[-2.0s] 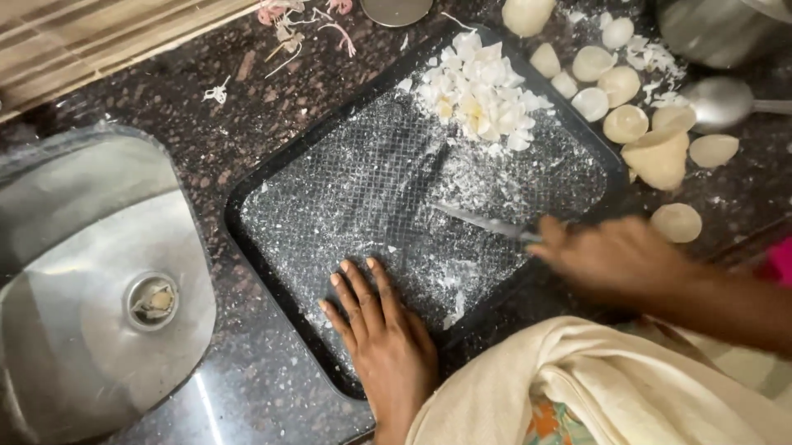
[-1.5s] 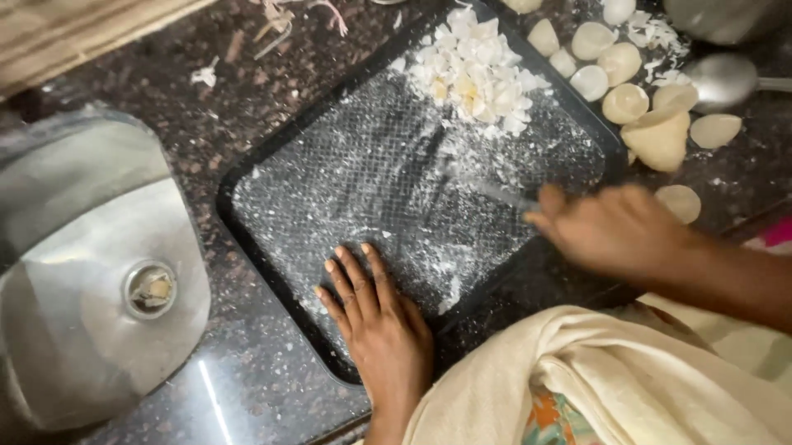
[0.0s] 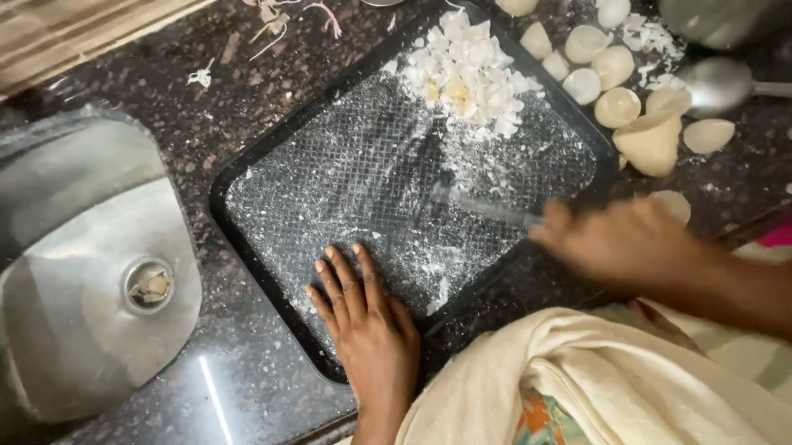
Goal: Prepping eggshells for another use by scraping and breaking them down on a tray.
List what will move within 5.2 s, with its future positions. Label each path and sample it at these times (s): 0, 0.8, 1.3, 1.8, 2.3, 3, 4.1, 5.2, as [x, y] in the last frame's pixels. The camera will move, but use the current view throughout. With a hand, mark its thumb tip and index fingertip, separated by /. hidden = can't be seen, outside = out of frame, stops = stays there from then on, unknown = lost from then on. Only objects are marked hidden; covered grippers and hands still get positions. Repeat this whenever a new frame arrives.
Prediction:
small knife with blue-black handle: [510, 216] [509, 186] [536, 193] [504, 282] [508, 259] [469, 255] [447, 209] outside
left hand: [383, 299]/[350, 248] [388, 306]/[355, 255] [384, 304]/[347, 251] [377, 301]/[333, 251] [372, 287]/[317, 253] [349, 298]/[278, 281] [348, 284]/[310, 250] [627, 213]/[627, 194]
right hand: [548, 249]/[582, 230] [542, 221]/[560, 194] [582, 256]/[594, 228] [563, 302]/[574, 276] [553, 265]/[574, 233] [505, 251]/[510, 220] [492, 221]/[507, 196] outside

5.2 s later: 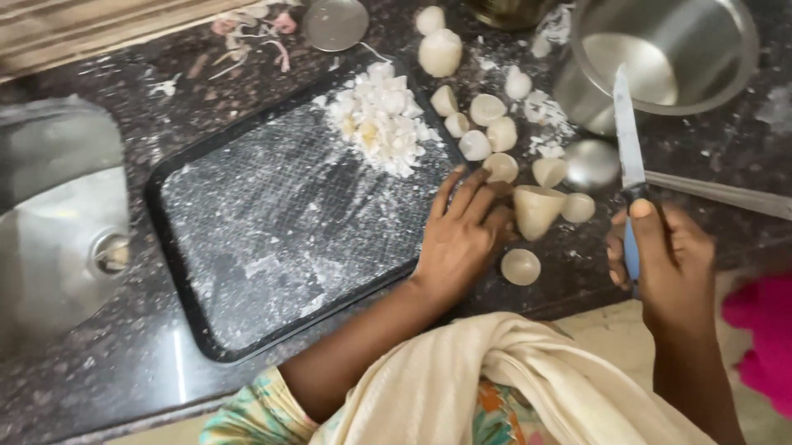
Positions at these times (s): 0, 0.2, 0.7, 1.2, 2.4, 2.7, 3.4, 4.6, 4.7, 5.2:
small knife with blue-black handle: [634, 177] [526, 193] [319, 225] [316, 224] [333, 233] [334, 233] [347, 206] [327, 222] [329, 222] [340, 219]
small yellowish eggshell tip: hidden hidden [290, 232] [288, 234] [273, 234] [273, 234] [273, 234] [305, 221] [306, 221] [326, 215]
left hand: [498, 227]/[498, 211] [394, 218]/[395, 201] [291, 235]/[259, 216] [288, 237]/[263, 230] [308, 146]/[287, 105] [307, 146]/[289, 105] [271, 235]/[270, 207] [306, 227]/[287, 222] [306, 227]/[288, 222] [309, 125]/[296, 87]
right hand: [636, 206]/[618, 225] [518, 223]/[517, 208] [344, 247]/[356, 228] [340, 249]/[351, 238] [344, 254]/[369, 244] [344, 254]/[370, 245] [367, 233]/[381, 225] [346, 246]/[370, 239] [347, 246]/[372, 240] [355, 245]/[380, 239]

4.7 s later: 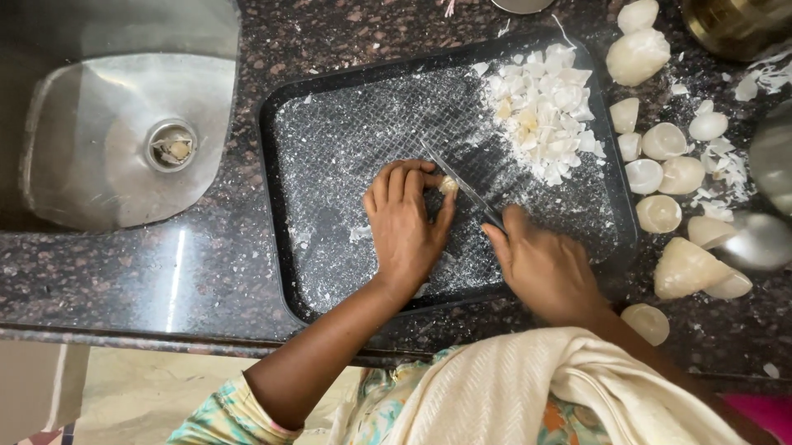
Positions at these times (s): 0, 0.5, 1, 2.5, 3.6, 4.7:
small knife with blue-black handle: [473, 195] [487, 198] [492, 199] [577, 197] [783, 263] [458, 206]
small yellowish eggshell tip: [448, 185] [500, 149] stops
small whitish eggshell cup: [629, 146] [629, 146] [629, 146] [629, 146] hidden [429, 199]
left hand: [452, 194]/[435, 181] [512, 80]/[509, 28] [511, 92]/[514, 43] [380, 100]/[383, 69] [675, 136]/[704, 115] [430, 217]/[408, 199]
right hand: [488, 230]/[513, 232] [496, 232]/[525, 235] [498, 227]/[530, 232] [578, 218]/[583, 222] outside/[771, 330] [475, 246]/[491, 227]

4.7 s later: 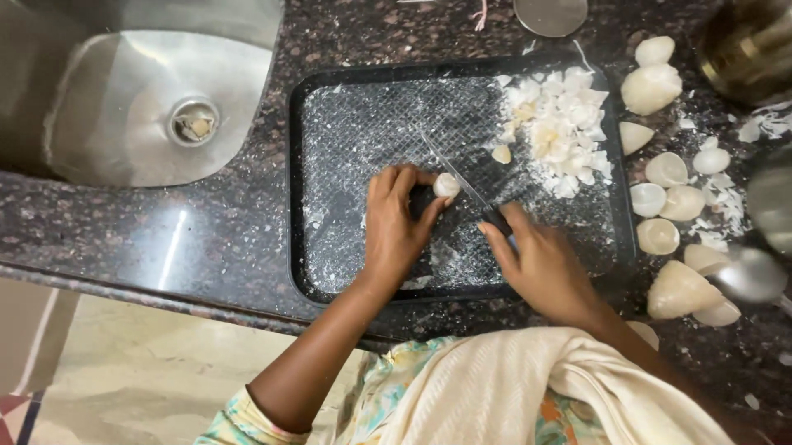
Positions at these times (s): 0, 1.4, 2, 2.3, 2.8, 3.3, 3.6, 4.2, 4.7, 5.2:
small knife with blue-black handle: [474, 193] [476, 203] [483, 203] [479, 210] [490, 193] [516, 175] [491, 184] [488, 183] [497, 188] [498, 186]
small whitish eggshell cup: [447, 185] [464, 191] [464, 191] [464, 191] [464, 191] [464, 177] [469, 171] [473, 165] [488, 168] [488, 168]
left hand: [447, 200]/[429, 181] [515, 112]/[528, 72] [525, 113]/[536, 71] [518, 112]/[532, 71] [421, 83]/[436, 62] [463, 196]/[460, 160] [475, 185]/[454, 162] [479, 179]/[459, 158] [567, 72]/[575, 32] [550, 83]/[569, 50]
right hand: [486, 230]/[501, 216] [479, 226]/[508, 228] [486, 229]/[512, 232] [482, 238]/[510, 243] [498, 229]/[512, 224] [518, 210]/[531, 207] [498, 219]/[517, 213] [495, 215]/[518, 220] [502, 219]/[527, 228] [503, 212]/[529, 222]

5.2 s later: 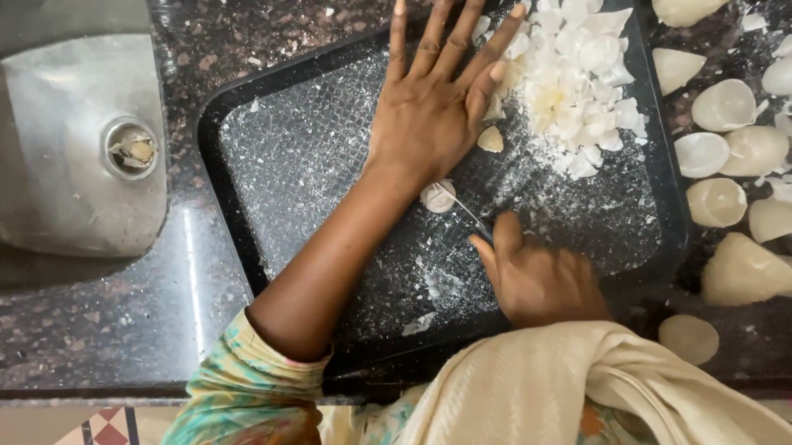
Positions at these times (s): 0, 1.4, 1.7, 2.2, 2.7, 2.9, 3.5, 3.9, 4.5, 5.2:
small knife with blue-black handle: [465, 210] [465, 221] [473, 222] [468, 223] [458, 208] [454, 216] [453, 222] [462, 225] [464, 224] [432, 259]
small whitish eggshell cup: [438, 195] [438, 195] [438, 195] [438, 195] [438, 195] [440, 234] [440, 231] [429, 230] stops
left hand: [500, 75]/[520, 14] [503, 113]/[516, 51] [492, 100]/[509, 43] [478, 92]/[502, 35] [364, 118]/[368, 93] [425, 239]/[406, 228] [440, 245]/[418, 235] [452, 81]/[441, 28] [479, 71]/[473, 3] [405, 147]/[411, 128]
right hand: [476, 244]/[510, 249] [476, 258]/[512, 253] [477, 252]/[514, 250] [478, 251]/[513, 242] [481, 253]/[509, 246] [475, 254]/[503, 245] [476, 267]/[506, 261] [477, 263]/[511, 264] [483, 261]/[523, 266] [458, 281]/[485, 271]

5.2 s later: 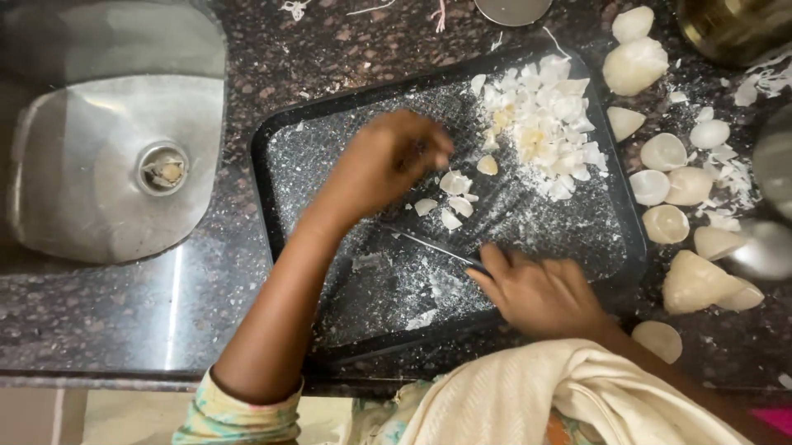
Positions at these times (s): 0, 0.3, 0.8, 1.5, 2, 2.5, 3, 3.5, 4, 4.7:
small knife with blue-black handle: [452, 255] [452, 259] [463, 264] [421, 214] [420, 203] [420, 213] [428, 226] [499, 233] [466, 208] [458, 216]
left hand: [441, 150]/[446, 137] [447, 190]/[451, 159] [357, 189]/[363, 178] [390, 102]/[399, 76] [424, 109]/[433, 69] [429, 121]/[436, 75] [334, 77]/[377, 23] [413, 77]/[427, 84] [429, 188]/[420, 175] [463, 80]/[461, 60]
right hand: [474, 274]/[497, 268] [474, 277]/[496, 269] [489, 288]/[505, 267] [428, 242]/[456, 241] [428, 227]/[455, 233] [431, 237]/[457, 238] [447, 257]/[472, 256] [501, 274]/[525, 269] [473, 243]/[491, 237] [462, 244]/[488, 255]

